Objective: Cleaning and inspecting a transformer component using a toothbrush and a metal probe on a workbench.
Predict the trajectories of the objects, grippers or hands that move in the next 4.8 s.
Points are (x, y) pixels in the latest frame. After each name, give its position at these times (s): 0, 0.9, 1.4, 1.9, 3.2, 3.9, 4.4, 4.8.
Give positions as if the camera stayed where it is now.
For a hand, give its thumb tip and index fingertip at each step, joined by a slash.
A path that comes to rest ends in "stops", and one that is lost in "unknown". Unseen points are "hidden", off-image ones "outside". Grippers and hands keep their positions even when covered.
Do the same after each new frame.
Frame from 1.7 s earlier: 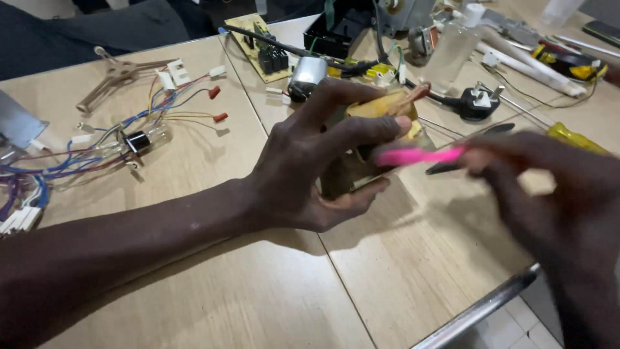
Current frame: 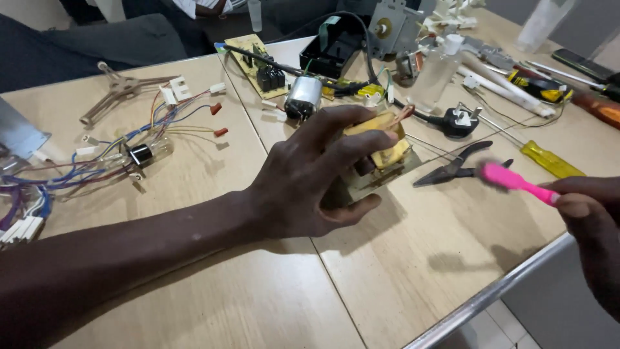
pink toothbrush: (552, 198) (480, 130) (494, 196) (469, 191) (457, 143) (521, 100) (447, 136) (416, 145)
left hand: (379, 196)/(384, 140) (374, 202)/(385, 133) (376, 205)/(381, 117) (372, 203)/(378, 117) (369, 208)/(372, 119) (371, 211)/(375, 124) (367, 210)/(372, 122) (370, 212)/(370, 126)
right hand: (574, 191)/(548, 189) (489, 115)/(478, 114) (499, 210)/(485, 196) (479, 202)/(460, 196) (495, 149)/(473, 139) (543, 96)/(544, 102) (453, 104)/(475, 145) (428, 93)/(439, 139)

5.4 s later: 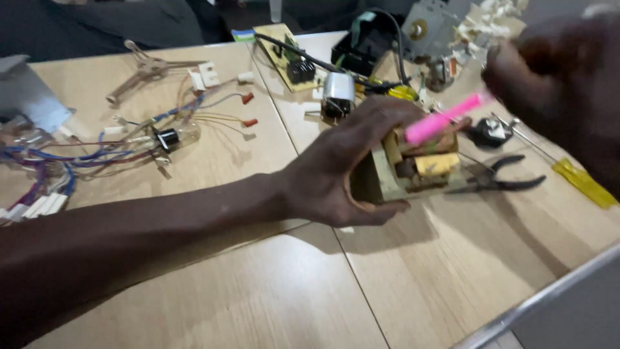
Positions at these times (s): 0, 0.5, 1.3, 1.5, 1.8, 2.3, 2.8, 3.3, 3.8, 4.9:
metal transformer with yellow coils: (418, 163) (407, 154) (389, 150) (393, 146) (407, 152) (409, 154) (401, 153) (400, 137) (398, 148) (412, 148)
pink toothbrush: (475, 102) (558, 124) (484, 255) stops
thin metal probe: (471, 155) (471, 155) (471, 168) (477, 171) (491, 179) (545, 198) (593, 208) (610, 213) (578, 211) (455, 210)
left hand: (407, 210)/(426, 120) (400, 202)/(422, 114) (358, 188)/(415, 104) (357, 187)/(422, 103) (421, 177)/(445, 92) (421, 149)/(433, 87) (406, 112)/(423, 95) (406, 90)/(431, 90) (394, 105)/(427, 91) (381, 105)/(403, 87)
right hand: (483, 51)/(521, 113) (597, 161)/(575, 172) (501, 196)/(499, 190) (504, 195)/(503, 190) (505, 198)/(505, 200) (532, 198)/(518, 187) (523, 198)/(526, 199) (533, 204)/(523, 199) (528, 206)/(522, 206) (423, 183)/(450, 198)

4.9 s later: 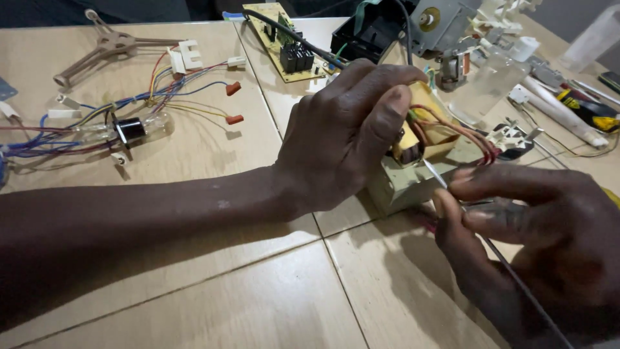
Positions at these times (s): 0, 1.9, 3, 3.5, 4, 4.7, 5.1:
thin metal probe: (489, 242) (490, 257) (496, 184) (561, 198) (562, 220) (557, 209) (515, 176)
left hand: (395, 97)/(421, 76) (404, 103)/(426, 79) (404, 97)/(425, 77) (410, 97)/(431, 79) (413, 100)/(432, 84) stops
right hand: (439, 197)/(475, 220) (435, 193)/(470, 243) (542, 181)/(492, 175) (557, 187)/(497, 177) (537, 206)/(479, 178) (536, 191)/(478, 184) (541, 182)/(537, 173)

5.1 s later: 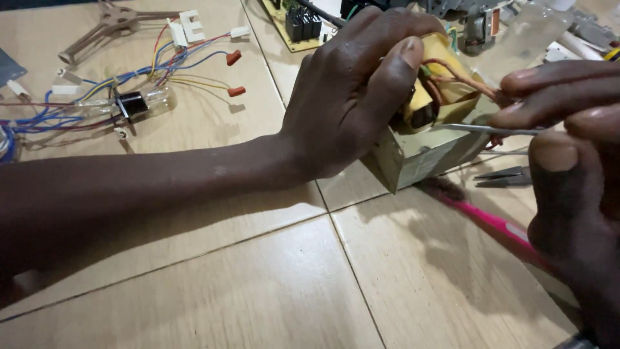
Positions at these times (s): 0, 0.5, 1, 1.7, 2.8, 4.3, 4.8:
thin metal probe: (533, 132) (497, 147) (494, 147) (498, 143) (498, 144) hidden hidden
thin metal probe: (506, 152) hidden hidden hidden hidden (479, 151) (566, 151)
right hand: (564, 136)/(562, 127) (513, 155)/(538, 152) (515, 156)/(533, 148) (513, 147)/(509, 131) (516, 155)/(538, 155) (505, 160)/(531, 166) (592, 157)/(619, 167)

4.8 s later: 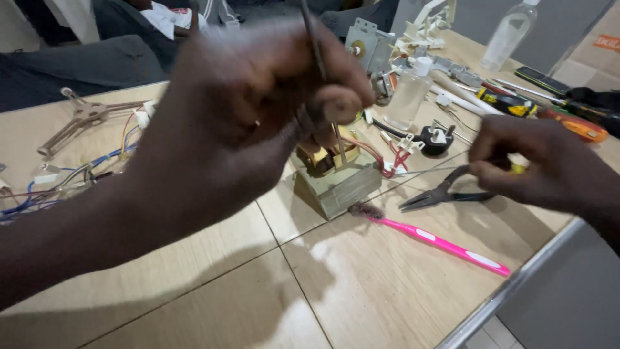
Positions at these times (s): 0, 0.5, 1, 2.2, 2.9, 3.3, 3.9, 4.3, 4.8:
thin metal probe: (323, 78) (324, 97) (298, 93) (285, 108) (286, 108) (283, 116) (280, 117) (283, 116) (269, 98)
thin metal probe: (455, 168) (442, 186) (414, 238) (386, 227) (382, 224) (393, 236) (391, 233) (413, 224) (412, 223)
left hand: (350, 106)/(352, 112) (351, 137)/(342, 144) (328, 121)/(320, 125) (311, 127)/(305, 135) (283, 125)/(299, 132) (314, 130)/(306, 134) (288, 126)/(305, 138) (321, 136)/(307, 134) (319, 131)/(304, 132)
right hand: (472, 169)/(488, 174) (418, 192)/(433, 191) (432, 264)/(442, 241) (372, 220)/(378, 220) (366, 220)/(378, 215) (368, 229)/(366, 231) (366, 216)/(359, 218) (359, 195)/(358, 199) (364, 191)/(362, 180)

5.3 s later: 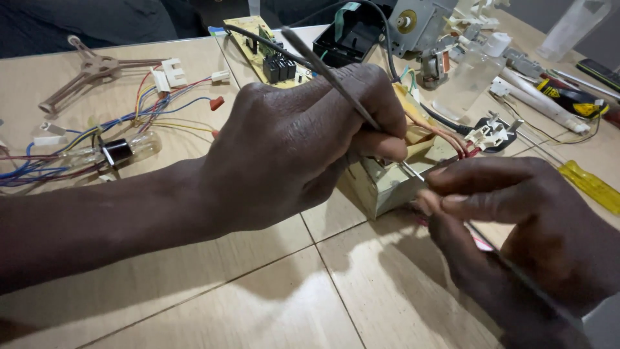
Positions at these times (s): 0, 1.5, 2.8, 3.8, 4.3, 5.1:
thin metal probe: (349, 97) (357, 79) (337, 78) (346, 77) (335, 81) (318, 43)
thin metal probe: (489, 244) (451, 165) (461, 235) (445, 209) (461, 231) (437, 206)
left hand: (395, 126)/(382, 130) (379, 110)/(380, 120) (331, 114)/(373, 114) (357, 112)/(372, 118) (357, 112)/(370, 114) (350, 69)/(353, 78)
right hand: (423, 199)/(420, 211) (439, 163)/(456, 182) (422, 237)/(414, 197) (422, 219)/(431, 217) (439, 217)/(427, 180) (415, 226)/(415, 193)

